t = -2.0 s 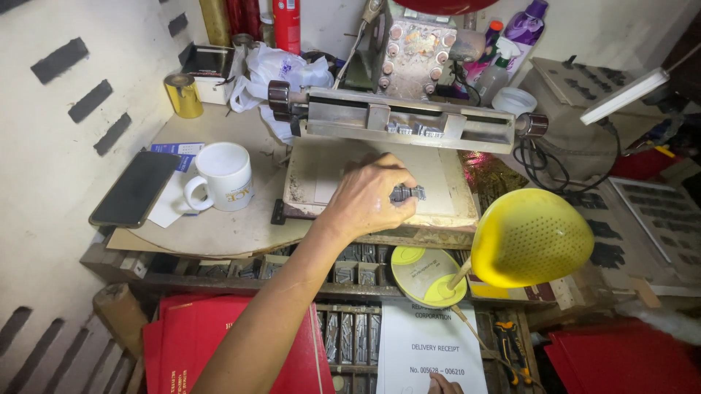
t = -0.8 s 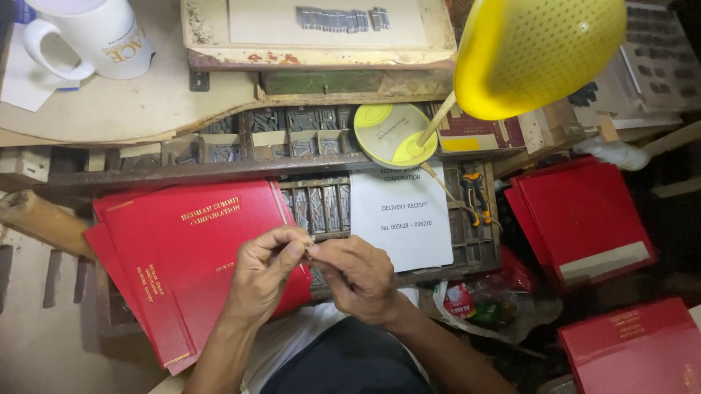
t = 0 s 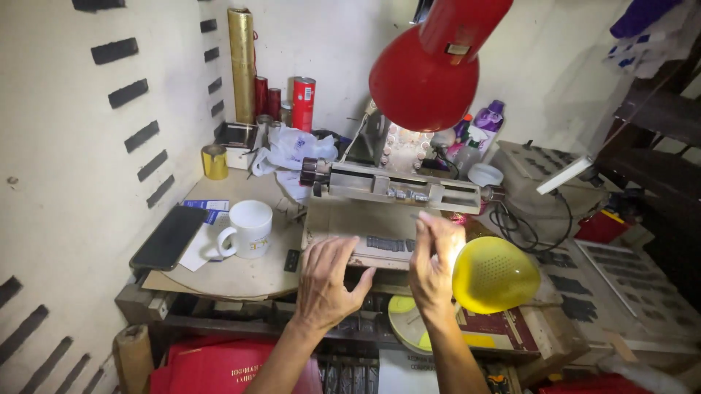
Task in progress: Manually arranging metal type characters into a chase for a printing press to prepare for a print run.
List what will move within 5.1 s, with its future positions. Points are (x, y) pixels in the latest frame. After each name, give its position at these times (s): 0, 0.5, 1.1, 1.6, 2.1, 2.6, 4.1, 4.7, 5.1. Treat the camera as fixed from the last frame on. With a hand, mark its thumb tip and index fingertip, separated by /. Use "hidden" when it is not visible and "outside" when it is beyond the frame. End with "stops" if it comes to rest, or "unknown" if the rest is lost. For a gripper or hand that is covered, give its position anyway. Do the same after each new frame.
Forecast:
small metal type piece: (418, 217) (410, 199) (408, 287) (419, 284) (421, 285) (425, 268) (393, 283) (392, 298) (371, 291)
left hand: (374, 271)/(358, 241) (361, 272)/(355, 253) (354, 271)/(354, 257) (354, 270)/(354, 252) (351, 268)/(355, 252) (351, 268)/(355, 252) (386, 286)/(393, 277) (389, 304)/(387, 290) (368, 296)/(375, 290)
right hand: (418, 232)/(415, 218) (414, 206)/(416, 196) (414, 297)/(408, 288) (423, 294)/(420, 283) (424, 295)/(422, 284) (429, 275)/(426, 265) (399, 295)/(402, 252) (430, 265)/(437, 249) (420, 252)/(432, 241)

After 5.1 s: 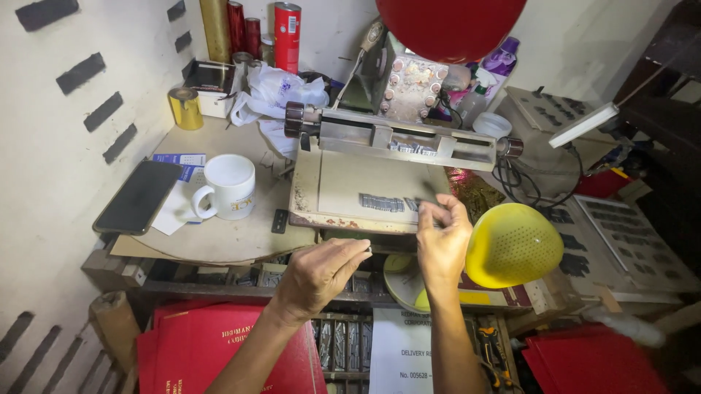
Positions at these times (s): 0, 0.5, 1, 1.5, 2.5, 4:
small metal type piece: (369, 250) (384, 235) hidden hidden hidden hidden
small metal type piece: (418, 204) (427, 215) (384, 221) (427, 153) (417, 148) hidden
left hand: (366, 255)/(374, 248) (379, 245)/(384, 229) (380, 231)/(382, 220) (354, 195)/(355, 183) (352, 192)/(354, 187) (352, 194)/(354, 190)
right hand: (422, 207)/(435, 195) (423, 217)/(424, 202) (393, 233)/(389, 223) (436, 159)/(430, 152) (425, 152)/(416, 147) (447, 182)/(439, 164)

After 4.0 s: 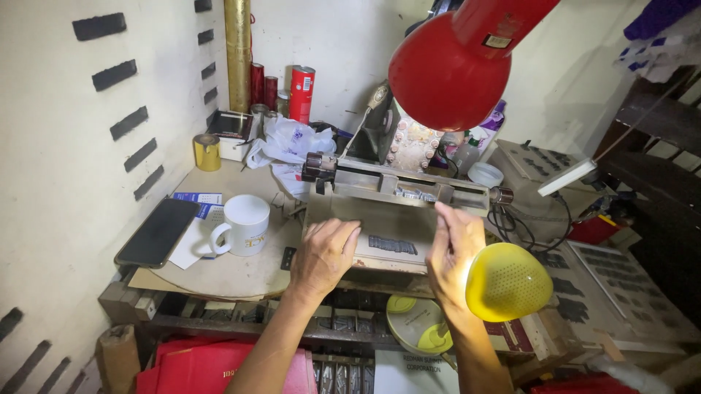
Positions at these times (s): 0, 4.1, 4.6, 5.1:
right hand: (444, 223)/(436, 207) outside outside (435, 361)/(429, 357)

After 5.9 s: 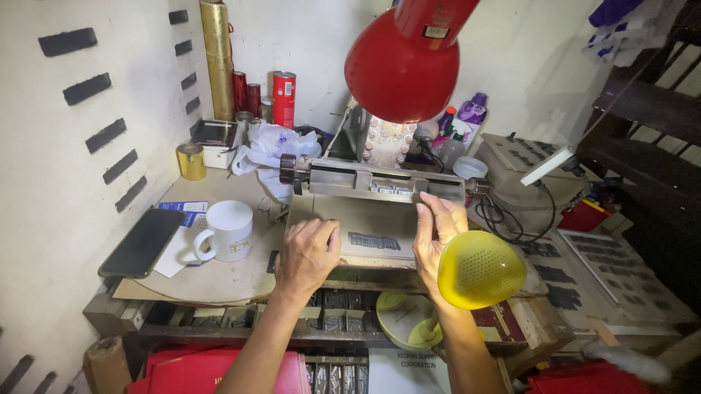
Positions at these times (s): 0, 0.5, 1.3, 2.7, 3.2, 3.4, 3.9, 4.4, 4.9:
yellow gooseneck desk lamp: (481, 269) (481, 269) (481, 269) (481, 269) (481, 269) (495, 288) (536, 366) (600, 368) (516, 271)
small metal type piece: hidden hidden hidden (408, 192) (415, 190) (414, 218) (404, 243) hidden hidden
left hand: (333, 230)/(336, 228) (336, 226)/(335, 229) (333, 226)/(331, 233) (337, 232)/(339, 232) (337, 232)/(339, 232) (337, 232)/(339, 233) (337, 231)/(339, 232) (422, 362)/(415, 337) (418, 360)/(416, 318)
right hand: (424, 205)/(424, 191) (455, 229)/(442, 207) (435, 209)/(429, 194) (412, 202)/(410, 190) (424, 198)/(418, 186) (418, 227)/(416, 216) (409, 252)/(405, 247) (415, 250)/(411, 231) (431, 278)/(429, 250)

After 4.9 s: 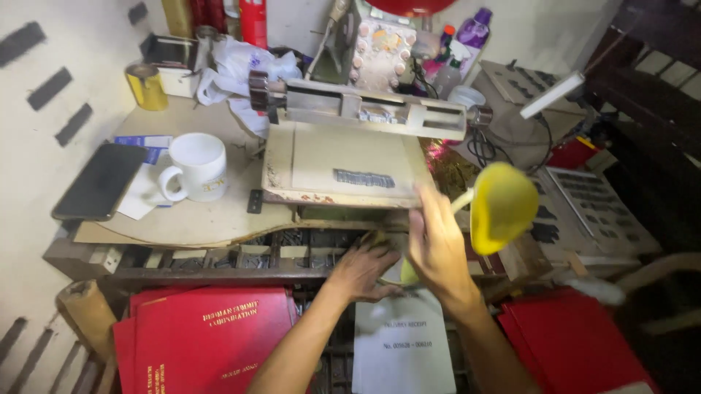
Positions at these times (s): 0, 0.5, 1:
left hand: (401, 293)/(400, 254) (402, 282)/(403, 241) (401, 277)/(397, 238)
right hand: (418, 215)/(417, 185) (397, 309)/(396, 284) (388, 336)/(386, 322)

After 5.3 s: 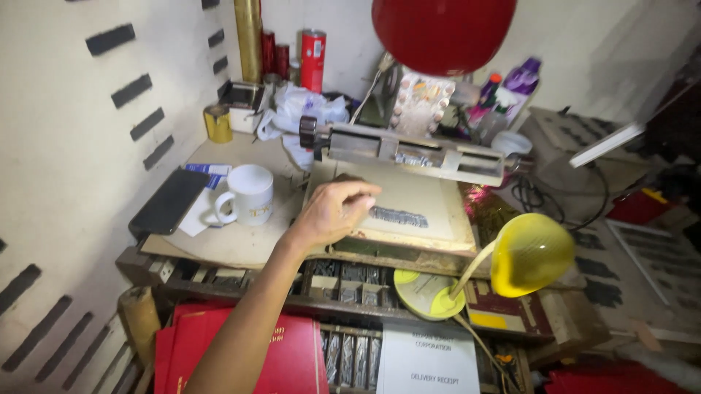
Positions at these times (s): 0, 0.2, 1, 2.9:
small metal type piece: (376, 196) (396, 246) (443, 180) hidden
left hand: (371, 202)/(380, 189) (392, 251)/(395, 259) (365, 205)/(375, 201) unknown

